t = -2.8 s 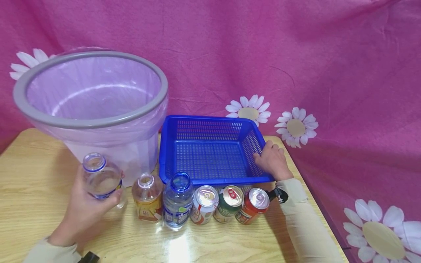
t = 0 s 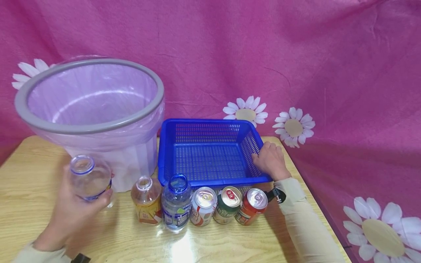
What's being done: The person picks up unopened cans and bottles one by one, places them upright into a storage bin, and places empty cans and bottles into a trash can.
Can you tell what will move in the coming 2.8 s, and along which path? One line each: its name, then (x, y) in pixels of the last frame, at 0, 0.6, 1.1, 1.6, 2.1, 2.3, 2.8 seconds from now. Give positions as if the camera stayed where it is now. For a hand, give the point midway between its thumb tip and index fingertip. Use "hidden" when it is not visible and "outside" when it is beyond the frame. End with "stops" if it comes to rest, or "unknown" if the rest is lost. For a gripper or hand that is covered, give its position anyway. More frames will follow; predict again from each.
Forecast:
clear plastic bottle with blue neck ring: (92, 182) (77, 177) (61, 174) (50, 169) (44, 163) (42, 161) (36, 156)
left hand: (109, 175) (96, 172) (80, 169) (68, 159) (60, 157) (59, 155) (53, 148)

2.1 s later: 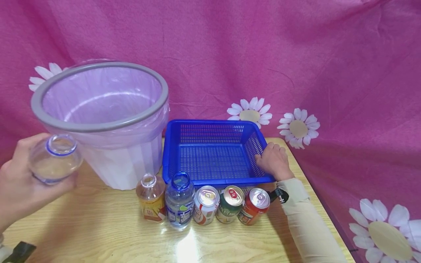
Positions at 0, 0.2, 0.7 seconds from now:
clear plastic bottle with blue neck ring: (56, 161) (54, 159) (49, 154)
left hand: (71, 155) (70, 153) (65, 147)

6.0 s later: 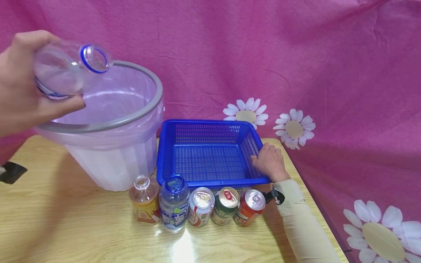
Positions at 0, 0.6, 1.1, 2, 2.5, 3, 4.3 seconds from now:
clear plastic bottle with blue neck ring: hidden (80, 74) (91, 75) (96, 77) (98, 78) (99, 78) (102, 84)

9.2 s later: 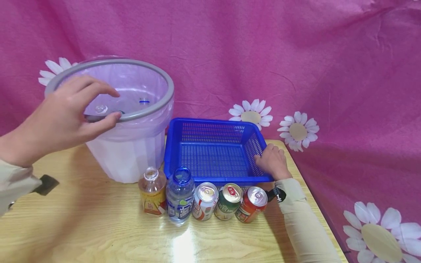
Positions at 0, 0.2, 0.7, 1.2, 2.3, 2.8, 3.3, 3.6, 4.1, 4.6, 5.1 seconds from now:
left hand: (125, 107) (128, 112) (135, 119) (143, 128) (143, 135) (148, 145) (151, 151) (154, 154) (157, 159) (159, 165) (161, 172)

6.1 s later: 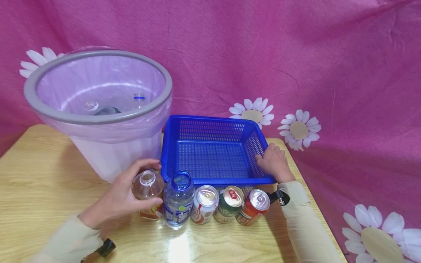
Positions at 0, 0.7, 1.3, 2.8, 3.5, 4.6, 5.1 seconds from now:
left hand: (165, 180) (168, 182) (169, 187) (169, 188) (168, 188) (165, 185) (162, 183)

